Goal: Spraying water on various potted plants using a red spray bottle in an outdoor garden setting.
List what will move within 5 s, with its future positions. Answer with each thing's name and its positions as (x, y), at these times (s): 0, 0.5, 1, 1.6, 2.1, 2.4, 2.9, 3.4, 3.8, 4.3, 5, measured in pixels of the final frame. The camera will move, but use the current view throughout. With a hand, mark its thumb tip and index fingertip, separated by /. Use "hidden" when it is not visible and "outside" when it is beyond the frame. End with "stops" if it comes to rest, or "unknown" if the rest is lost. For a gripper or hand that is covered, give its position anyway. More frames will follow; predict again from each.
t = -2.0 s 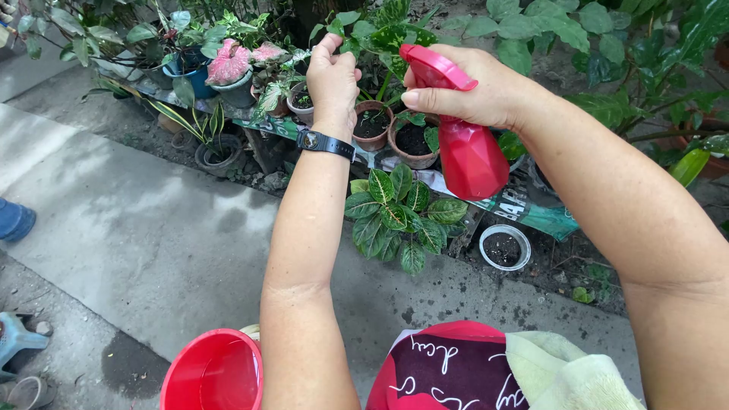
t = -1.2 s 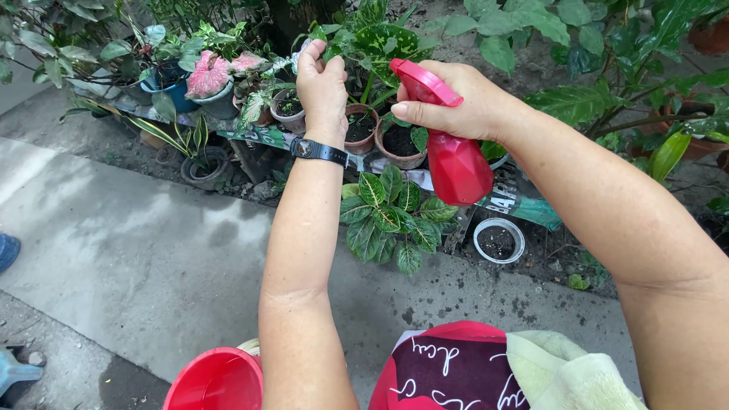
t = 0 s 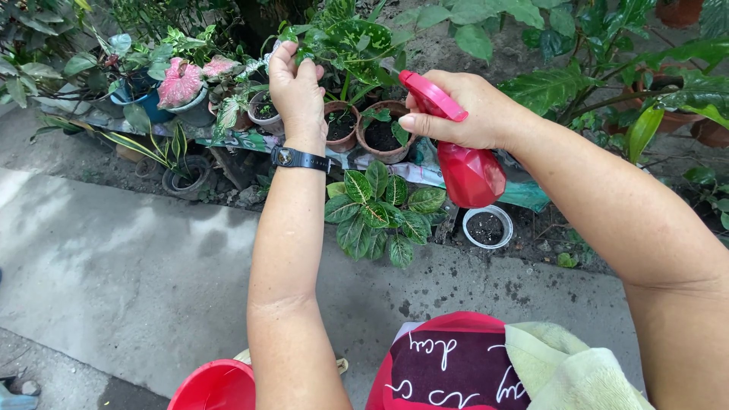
red spray bottle: (462, 147) (488, 143) (526, 126) (569, 108) (573, 119) (579, 121) (580, 123) (582, 140) (589, 147) (586, 141) (602, 162)
left hand: (308, 59)/(295, 40) (307, 60)/(295, 41) (301, 63)/(290, 44) (310, 64)/(297, 42) (310, 66)/(297, 43) (307, 71)/(294, 47) (306, 76)/(293, 51) (308, 80)/(295, 58) (308, 87)/(294, 64) (302, 89)/(291, 69) (303, 93)/(293, 74)
right hand: (404, 128)/(415, 108) (427, 119)/(442, 99) (456, 96)/(459, 79) (504, 63)/(512, 64) (512, 76)/(519, 76) (528, 79)/(533, 71) (530, 83)/(539, 71) (531, 103)/(543, 89) (544, 107)/(553, 96) (540, 101)/(554, 88) (561, 118)/(578, 113)

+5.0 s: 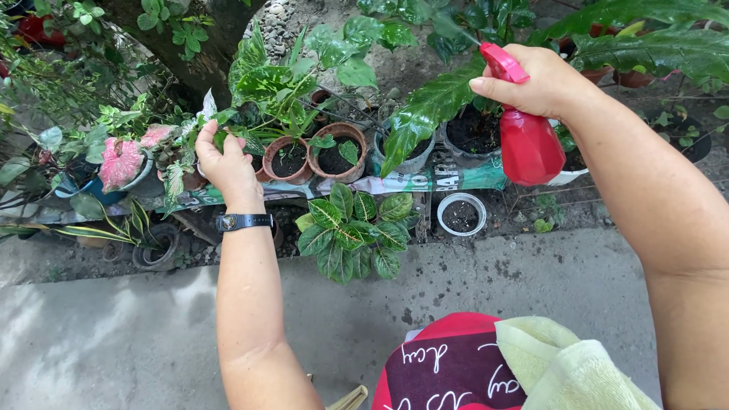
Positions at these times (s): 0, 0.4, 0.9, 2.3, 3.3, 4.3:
red spray bottle: (525, 120) (530, 140) (523, 158) (434, 263) (324, 236) (322, 219)
left hand: (232, 135)/(216, 120) (233, 136)/(214, 121) (242, 152)/(184, 146) (450, 262)/(406, 222) (333, 206)/(321, 175) (339, 178)/(336, 155)
right hand: (475, 90)/(492, 79) (482, 111)/(497, 100) (477, 130)/(489, 120) (410, 282)/(408, 227) (415, 143)/(410, 112) (375, 93)/(370, 79)

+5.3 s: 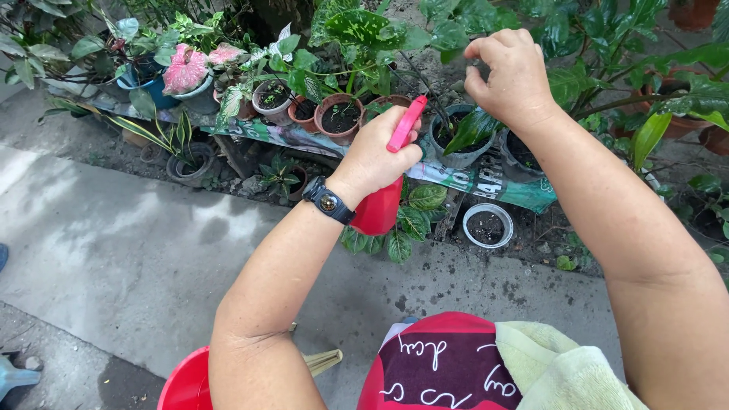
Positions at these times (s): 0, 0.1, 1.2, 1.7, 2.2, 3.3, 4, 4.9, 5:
red spray bottle: (382, 180) (378, 179) (328, 199) (326, 200) (286, 195) (240, 189) (285, 228) (425, 191) (427, 187)
left hand: (415, 149)/(415, 128) (410, 148)/(410, 127) (354, 167)/(353, 144) (353, 168)/(351, 142) (308, 162)/(303, 138) (254, 153)/(253, 132) (305, 202)/(298, 171) (442, 170)/(445, 151) (448, 160)/(449, 143)
right hand: (476, 71)/(474, 62) (476, 71)/(474, 63) (397, 100)/(399, 92) (392, 107)/(398, 101) (359, 108)/(371, 99) (317, 97)/(315, 74) (344, 179)/(337, 165) (492, 284)/(496, 273) (492, 285)/(494, 274)

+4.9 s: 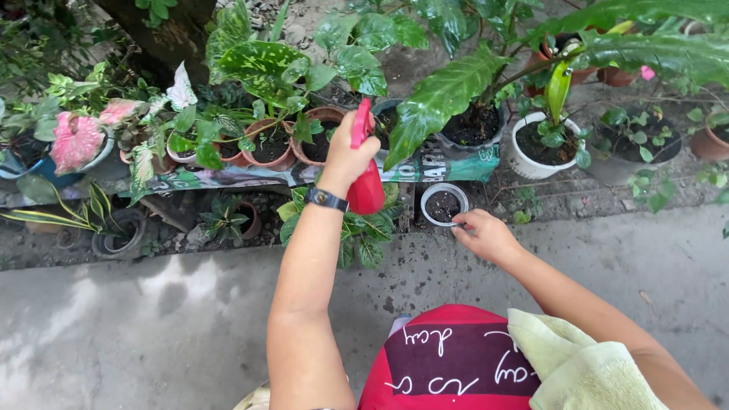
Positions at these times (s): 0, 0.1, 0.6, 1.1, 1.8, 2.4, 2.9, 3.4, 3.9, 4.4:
red spray bottle: (364, 165) (365, 160) (367, 161) (360, 169) (392, 209) (450, 231) (478, 210) (477, 215) (477, 218) (475, 222)
left hand: (374, 140)/(371, 121) (377, 129)/(373, 112) (377, 127)/(373, 109) (364, 141)/(359, 123) (398, 180)/(395, 166) (461, 223)/(447, 180) (476, 247)/(459, 203) (472, 252)/(457, 213) (469, 253)/(456, 218) (465, 252)/(457, 222)
right hand: (454, 231)/(455, 221) (453, 233)/(453, 221) (425, 189)/(421, 164) (403, 191)/(400, 166) (405, 216)/(417, 173) (431, 217)/(443, 177) (468, 180)/(473, 168) (474, 181)/(481, 172) (475, 184)/(481, 179) (472, 191)/(477, 185)

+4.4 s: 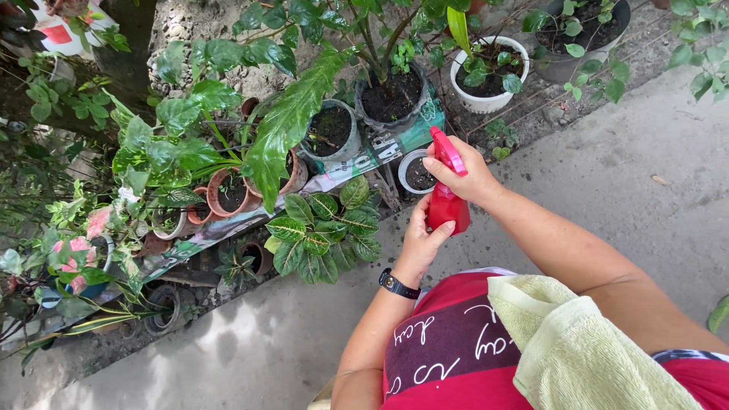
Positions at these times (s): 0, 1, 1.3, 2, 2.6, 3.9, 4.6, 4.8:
red spray bottle: (448, 189) (466, 199) (464, 199) (468, 202) (473, 199) (450, 199) (421, 186) (423, 185)
left hand: (452, 223)/(437, 193) (470, 228)/(458, 206) (469, 227)/(455, 204) (474, 229)/(460, 207) (475, 226)/(462, 204) (459, 221)/(445, 202) (428, 210)/(415, 191) (428, 209)/(416, 191)
right hand: (426, 164)/(431, 152) (436, 169)/(443, 163) (436, 172)/(440, 161) (441, 173)/(448, 167) (450, 166)/(459, 162) (417, 174)/(427, 160) (384, 160)/(404, 152) (385, 160)/(404, 152)

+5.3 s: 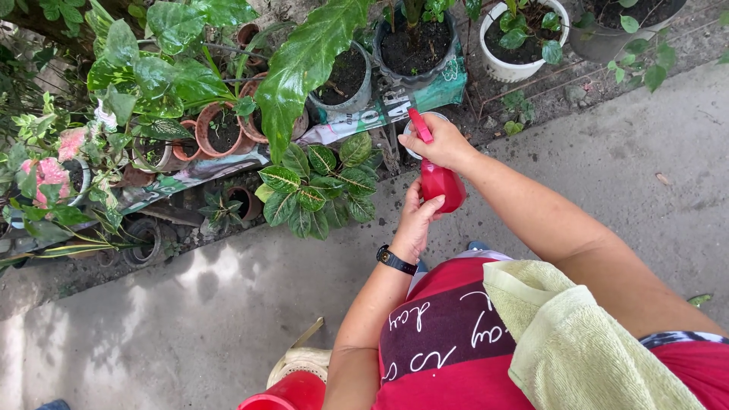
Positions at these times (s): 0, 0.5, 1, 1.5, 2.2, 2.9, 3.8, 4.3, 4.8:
red spray bottle: (437, 170) (448, 172) (474, 177) (489, 186) (495, 191) (500, 190) (499, 174) (502, 185) (510, 186)
left hand: (441, 196)/(429, 175) (447, 198)/(435, 178) (469, 202)/(459, 180) (482, 207)/(474, 190) (485, 211)/(479, 193) (486, 215)/(478, 192) (483, 203)/(473, 172) (488, 213)/(479, 184) (495, 215)/(489, 187)
right hand: (401, 140)/(413, 129) (421, 138)/(432, 130) (456, 138)/(470, 132) (478, 143)/(491, 142) (490, 146)/(500, 151) (489, 149)/(499, 148) (490, 144)/(501, 132) (489, 148)/(501, 143) (499, 147)/(513, 144)

